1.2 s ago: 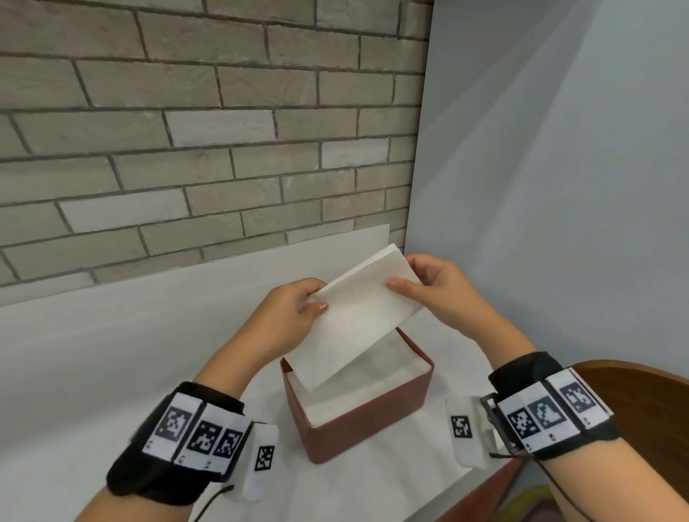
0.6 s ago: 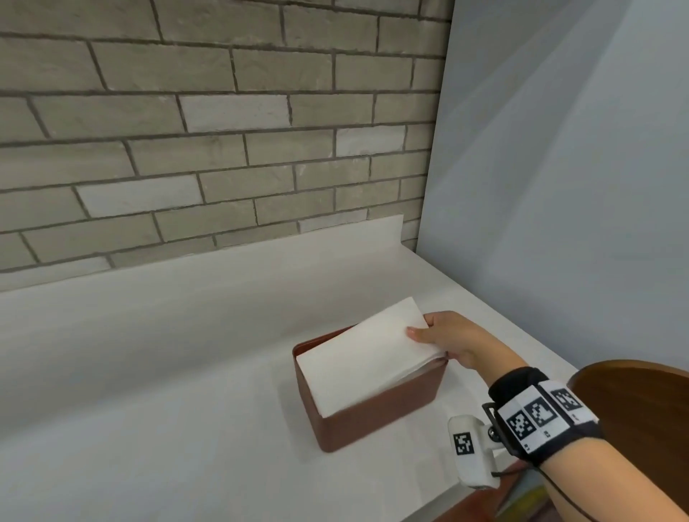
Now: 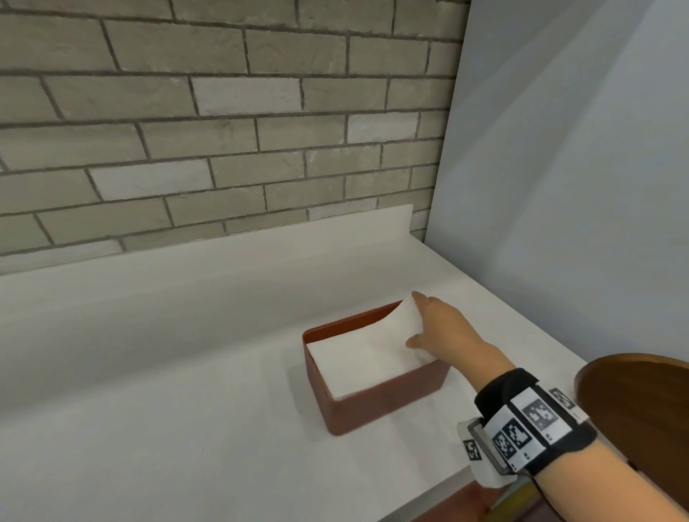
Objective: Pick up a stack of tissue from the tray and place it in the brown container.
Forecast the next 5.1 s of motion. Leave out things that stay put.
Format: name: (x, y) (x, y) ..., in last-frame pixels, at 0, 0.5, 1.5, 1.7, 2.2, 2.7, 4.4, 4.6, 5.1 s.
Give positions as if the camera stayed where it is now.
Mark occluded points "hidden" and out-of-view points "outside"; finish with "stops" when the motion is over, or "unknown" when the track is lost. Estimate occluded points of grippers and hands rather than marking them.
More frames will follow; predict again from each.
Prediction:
stack of white tissues: hidden outside outside outside outside hidden hidden (562, 433) (405, 286)

